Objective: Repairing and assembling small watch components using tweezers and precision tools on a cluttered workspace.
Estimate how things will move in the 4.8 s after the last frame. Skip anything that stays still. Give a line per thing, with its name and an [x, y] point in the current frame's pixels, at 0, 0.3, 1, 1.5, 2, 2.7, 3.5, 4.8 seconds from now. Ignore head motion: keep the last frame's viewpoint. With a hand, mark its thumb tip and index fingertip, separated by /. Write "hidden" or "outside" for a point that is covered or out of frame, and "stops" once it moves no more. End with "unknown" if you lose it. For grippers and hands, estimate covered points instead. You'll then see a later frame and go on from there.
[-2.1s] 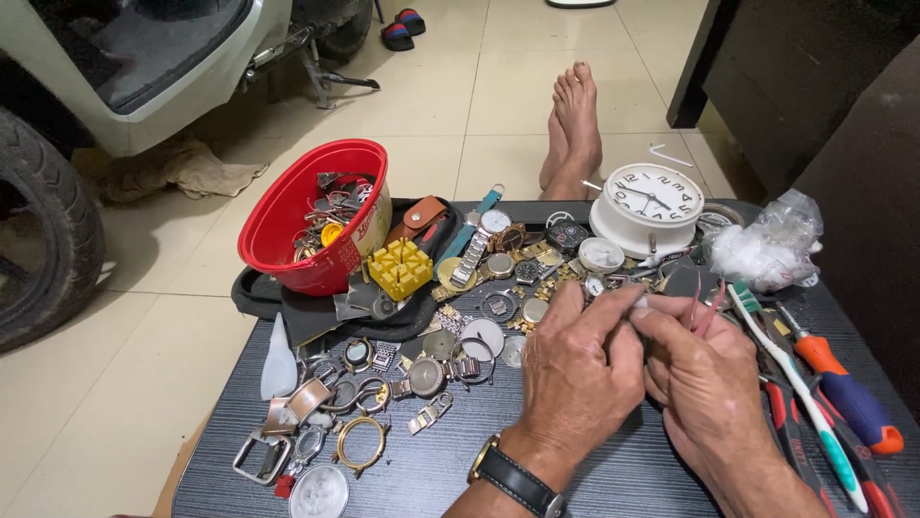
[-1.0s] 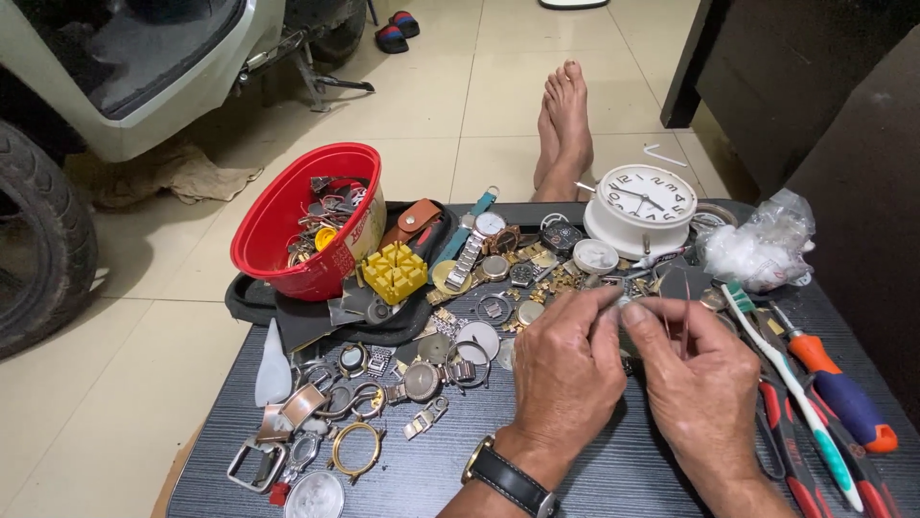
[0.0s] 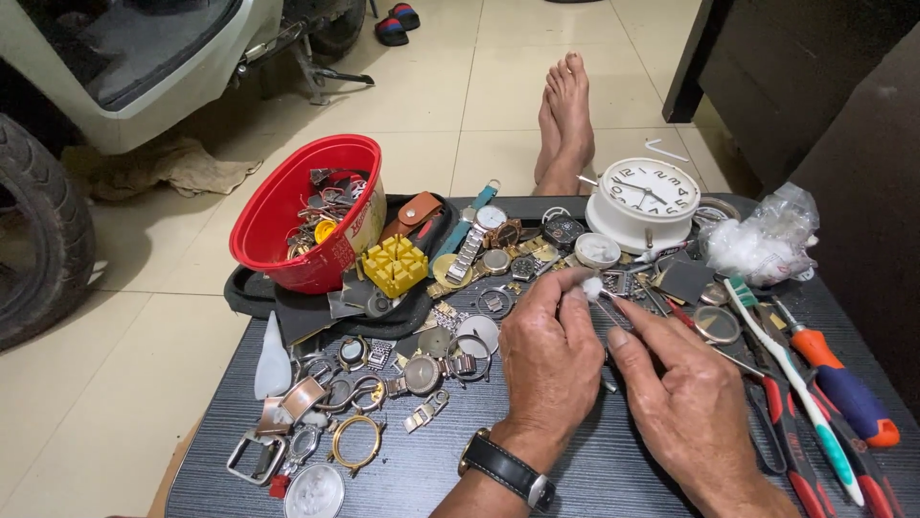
pink tweezers: [617, 319] [620, 321] [629, 323] [620, 310] [604, 318] [630, 326] [661, 317] [596, 333]
small white cotton wad: [591, 288] [593, 293] [597, 303] [588, 288] [587, 298] [532, 288] [556, 295] [576, 307]
small watch with dark metal bracelet: [613, 350] [613, 350] [613, 350] [613, 350] [613, 350] [613, 350] [597, 319] hidden
left hand: [575, 297]/[588, 276] [588, 295]/[591, 292] [554, 285]/[556, 250] [578, 313]/[574, 273] [574, 295]/[590, 301] [525, 294]/[538, 277] [550, 299]/[561, 292] [566, 307]/[571, 287]
right hand: [619, 345]/[620, 308] [612, 350]/[616, 305] [628, 348]/[629, 336] [623, 334]/[626, 317] [608, 340]/[611, 326] [621, 347]/[629, 335] [632, 325]/[683, 306] [602, 358]/[599, 337]

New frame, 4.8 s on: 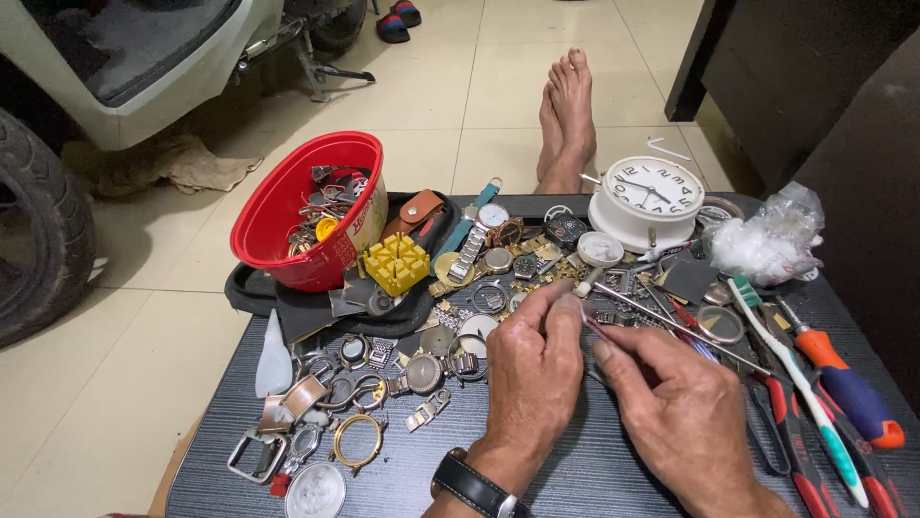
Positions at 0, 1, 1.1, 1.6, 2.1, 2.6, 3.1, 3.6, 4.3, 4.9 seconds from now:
left hand: [570, 305]/[574, 285] [569, 330]/[580, 286] [567, 331]/[577, 285] [569, 328]/[575, 283] [578, 312]/[587, 293] [574, 302]/[589, 308] [569, 324]/[568, 277] [572, 322]/[561, 268] stops
right hand: [605, 357]/[602, 335] [614, 350]/[614, 322] [612, 349]/[612, 323] [612, 349]/[609, 324] [611, 348]/[609, 321] [606, 348]/[605, 325] [618, 344]/[620, 323] [616, 346]/[616, 323] stops

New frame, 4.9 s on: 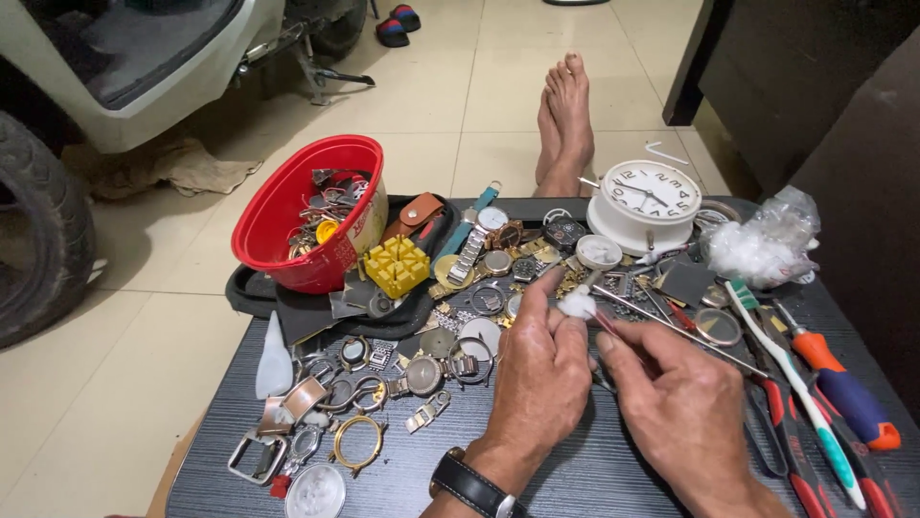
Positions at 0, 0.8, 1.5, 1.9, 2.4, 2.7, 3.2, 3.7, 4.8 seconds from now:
pink tweezers: [607, 328] [608, 341] [610, 335] [611, 339] [611, 325] [611, 324] [605, 329] [624, 337] [614, 341]
left hand: [568, 325]/[557, 271] [571, 305]/[594, 300] [597, 311]/[590, 289] [571, 299]/[586, 290] [569, 297]/[579, 280] [565, 315]/[580, 282] [561, 323]/[559, 274] [574, 305]/[585, 295] [569, 310]/[590, 296]

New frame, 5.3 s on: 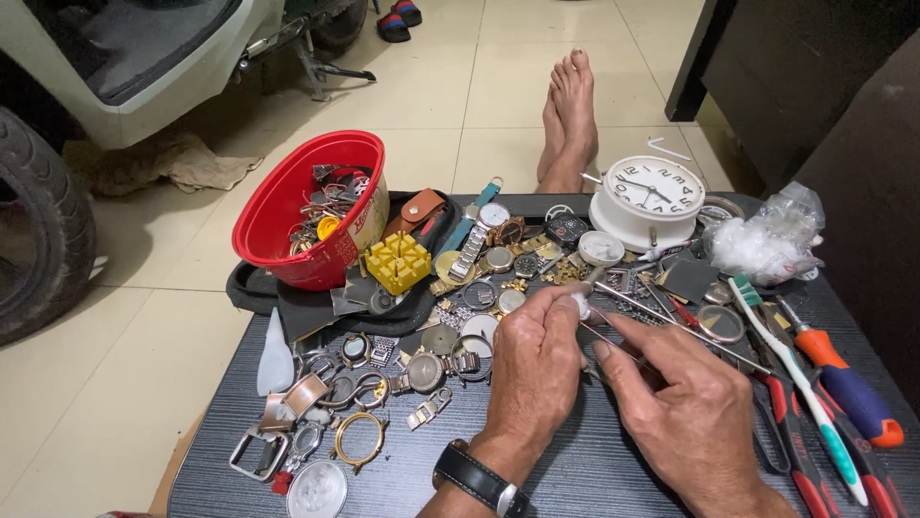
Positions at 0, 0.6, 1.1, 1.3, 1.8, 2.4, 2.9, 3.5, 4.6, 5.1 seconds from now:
pink tweezers: [611, 338] [613, 327] [615, 325] [616, 329] [613, 322] [614, 330] [612, 329] [621, 318] [602, 330] [625, 320]
left hand: [568, 303]/[594, 295] [568, 326]/[567, 271] [572, 323]/[568, 271] [571, 323]/[565, 272] [570, 321]/[559, 269] [569, 320]/[561, 265] [570, 320]/[559, 260] [574, 317]/[581, 287] [570, 332]/[557, 267] [579, 329]/[572, 271]
right hand: [608, 361]/[612, 319] [618, 349]/[621, 328] [621, 349]/[625, 327] [624, 353]/[626, 330] [618, 348]/[621, 325] [621, 356]/[623, 333] [620, 354]/[623, 330] [626, 346]/[633, 325] [611, 355]/[607, 329] [623, 342]/[629, 322]

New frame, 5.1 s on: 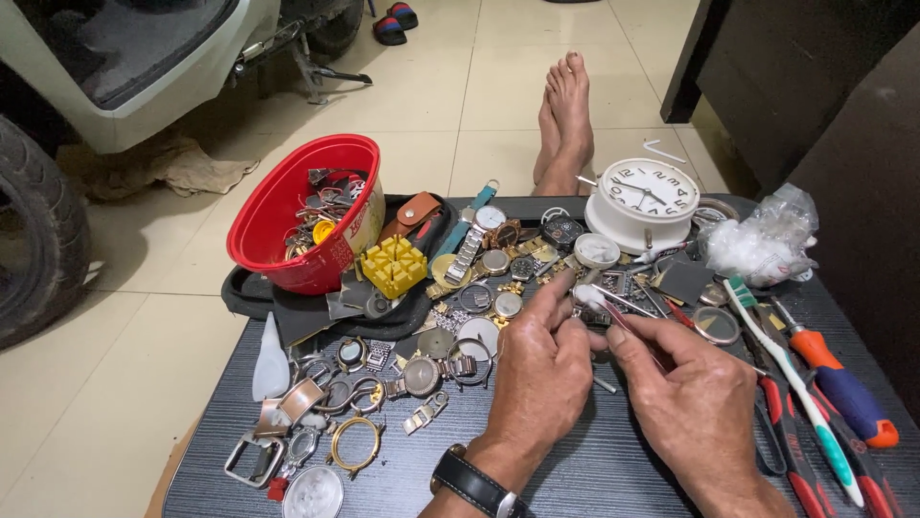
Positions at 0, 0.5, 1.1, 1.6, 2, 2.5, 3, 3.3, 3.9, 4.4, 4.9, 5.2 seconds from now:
pink tweezers: [621, 322] [625, 332] [615, 319] [646, 269] [637, 265] [666, 284] stops
small white cotton wad: [588, 295] [575, 301] [588, 301] [617, 255] [606, 248] [618, 237] stops
small watch with dark metal bracelet: hidden hidden hidden [609, 323] [609, 323] [609, 323] [609, 320] [622, 329] [646, 346] [651, 355] [641, 354] [627, 354]
left hand: [576, 331]/[569, 274] [563, 297]/[579, 293] [577, 310]/[590, 282] [528, 259]/[529, 224] [491, 262]/[504, 243] [569, 316]/[577, 301] [605, 352]/[602, 355] [608, 331]/[610, 352] [575, 329]/[578, 314] [568, 331]/[576, 298] [552, 310]/[553, 288] [559, 322]/[560, 294]
right hand: [620, 344]/[627, 324] [615, 352]/[624, 320] [618, 343]/[620, 321] [652, 278]/[657, 272] [643, 281]/[644, 259] [625, 315]/[639, 308] [625, 336]/[637, 321] [624, 360]/[628, 342] [649, 361]/[661, 335] [642, 375]/[661, 343] [636, 379]/[661, 335] [641, 364]/[662, 352]

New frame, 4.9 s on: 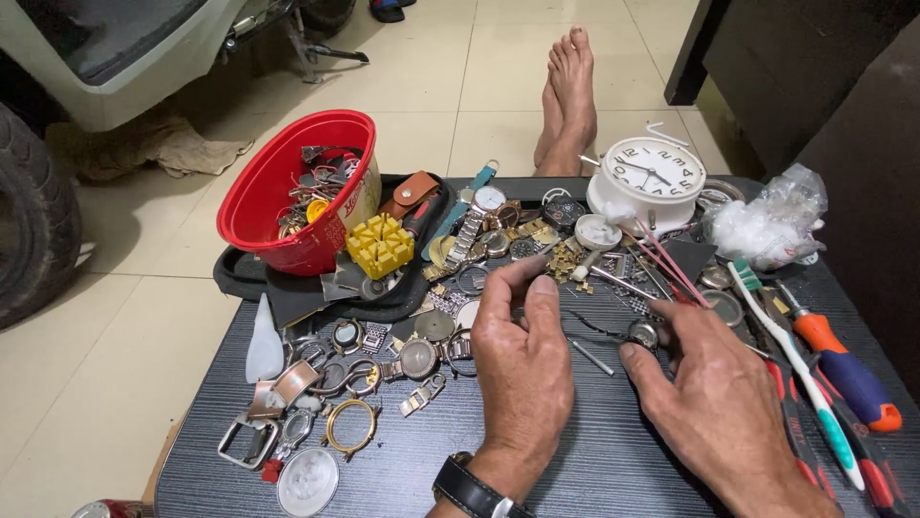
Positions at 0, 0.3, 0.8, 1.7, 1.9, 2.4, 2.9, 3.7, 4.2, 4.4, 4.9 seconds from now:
small watch with dark metal bracelet: [638, 332] [624, 331] [616, 322] [614, 333] [613, 333] [619, 330] [618, 325] [614, 322] [605, 321] [598, 323] hidden
left hand: [548, 287]/[549, 264] [555, 300]/[556, 271] [591, 315]/[586, 286] [598, 328]/[595, 297] [596, 326]/[593, 295] [597, 341]/[599, 316] [597, 341]/[592, 312] [599, 342]/[600, 322] [596, 337]/[584, 313] [600, 342]/[583, 316] [540, 309]/[520, 279]
right hand: [632, 358]/[659, 314] [638, 342]/[659, 330] [614, 351]/[624, 316] [637, 342]/[628, 307] [638, 345]/[624, 307] [634, 328]/[614, 309] [632, 322]/[627, 303] [629, 328]/[629, 313] [622, 327]/[615, 311] [616, 332]/[610, 314] [646, 324]/[639, 307]

